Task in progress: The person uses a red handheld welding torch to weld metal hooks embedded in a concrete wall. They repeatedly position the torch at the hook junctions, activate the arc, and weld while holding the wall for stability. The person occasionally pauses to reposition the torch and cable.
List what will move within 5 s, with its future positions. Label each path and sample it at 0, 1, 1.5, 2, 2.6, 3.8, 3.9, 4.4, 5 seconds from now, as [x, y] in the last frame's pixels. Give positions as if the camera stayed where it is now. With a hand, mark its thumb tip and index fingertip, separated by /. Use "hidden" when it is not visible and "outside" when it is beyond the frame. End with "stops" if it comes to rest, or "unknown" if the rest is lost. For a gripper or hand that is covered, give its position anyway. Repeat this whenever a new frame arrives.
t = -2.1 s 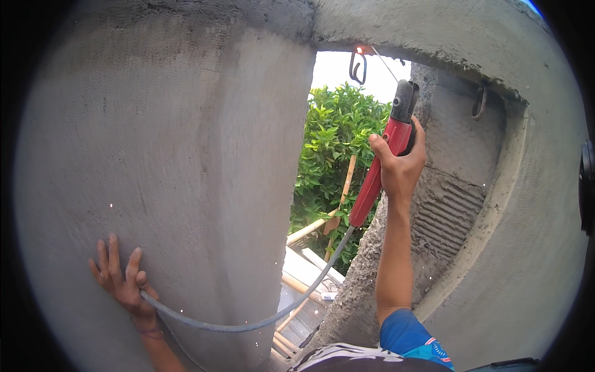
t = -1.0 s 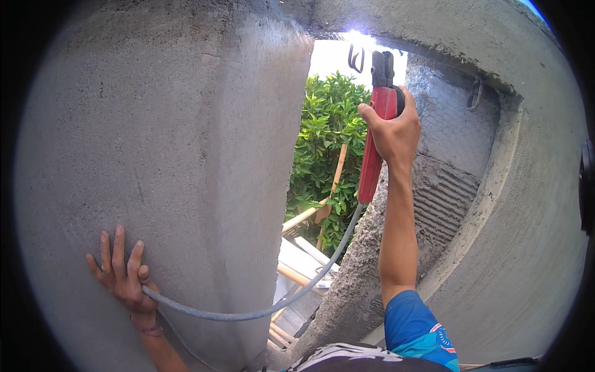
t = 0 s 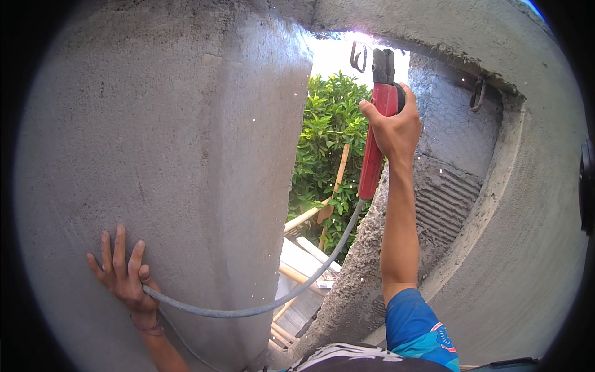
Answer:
red welding torch: [380, 125] [380, 122] [379, 121] [379, 118] [379, 117] [318, 320] [314, 320] [323, 322] [325, 322]
grey welding cable: [266, 309] [266, 309] [266, 308] [266, 307] [267, 307] [196, 334] [193, 330] [190, 330] [198, 333]
right hand: [366, 104]/[399, 88] [366, 102]/[400, 86] [365, 100]/[400, 82] [365, 99]/[400, 82] [365, 98]/[399, 80] [308, 322]/[314, 318] [305, 324]/[311, 321] [313, 328]/[315, 324] [316, 327]/[322, 321]

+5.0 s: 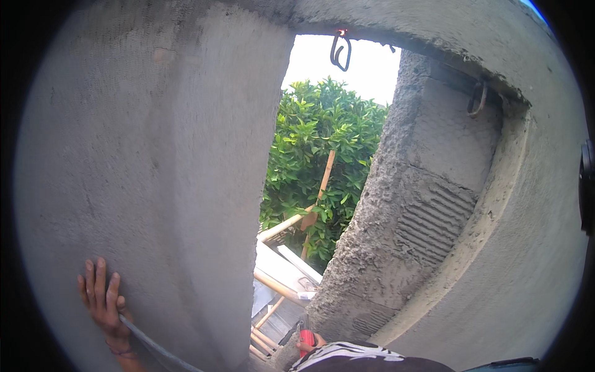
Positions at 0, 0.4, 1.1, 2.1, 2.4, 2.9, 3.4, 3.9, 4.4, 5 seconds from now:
red welding torch: [306, 339] [312, 334] [317, 177] [332, 292] [302, 304] [285, 294] [291, 298] [301, 273] [321, 265] [359, 294]
grey welding cable: [167, 354] [175, 349] [242, 308] [243, 348] [276, 354] [279, 341] [262, 356] [265, 363] [292, 371] outside
left hand: [121, 298]/[115, 277] [147, 311]/[145, 288] [179, 308]/[176, 295] [251, 311]/[257, 310] [298, 326]/[300, 319] [276, 319]/[272, 310] [271, 328]/[262, 312] [258, 325]/[250, 311] [286, 324]/[280, 298] [332, 342]/[332, 321]
right hand: [296, 344]/[303, 337] [304, 335]/[312, 319] [303, 183]/[328, 162] [327, 295]/[337, 270] [293, 304]/[306, 281] [271, 304]/[302, 273] [277, 301]/[296, 275] [284, 279]/[311, 249] [303, 264]/[339, 241] [337, 309]/[345, 279]

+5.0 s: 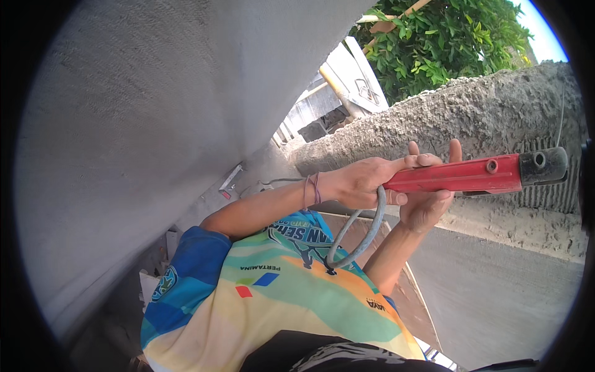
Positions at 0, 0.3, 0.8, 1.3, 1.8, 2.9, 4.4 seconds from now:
red welding torch: [470, 176] [512, 170] [561, 88] hidden [427, 120] [308, 190] [352, 64]
grey welding cable: [342, 263] [352, 232] [372, 171] [370, 184] [295, 233] [259, 262] [281, 178]
left hand: [401, 203]/[411, 173] [375, 154]/[376, 111] [314, 64]/[312, 34] [312, 58]/[335, 35] [326, 91]/[317, 66] [239, 225]/[240, 217] [260, 120]/[251, 112]
right hand: [455, 187]/[462, 140] [474, 168]/[495, 153] [533, 100]/[552, 99] unknown

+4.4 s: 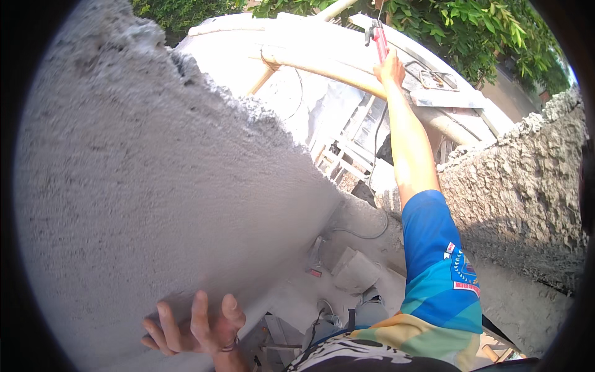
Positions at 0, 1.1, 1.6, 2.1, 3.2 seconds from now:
right hand: [381, 64]/[388, 53] [396, 333]/[404, 330] [351, 371]/[356, 368] [398, 344]/[402, 340] unknown

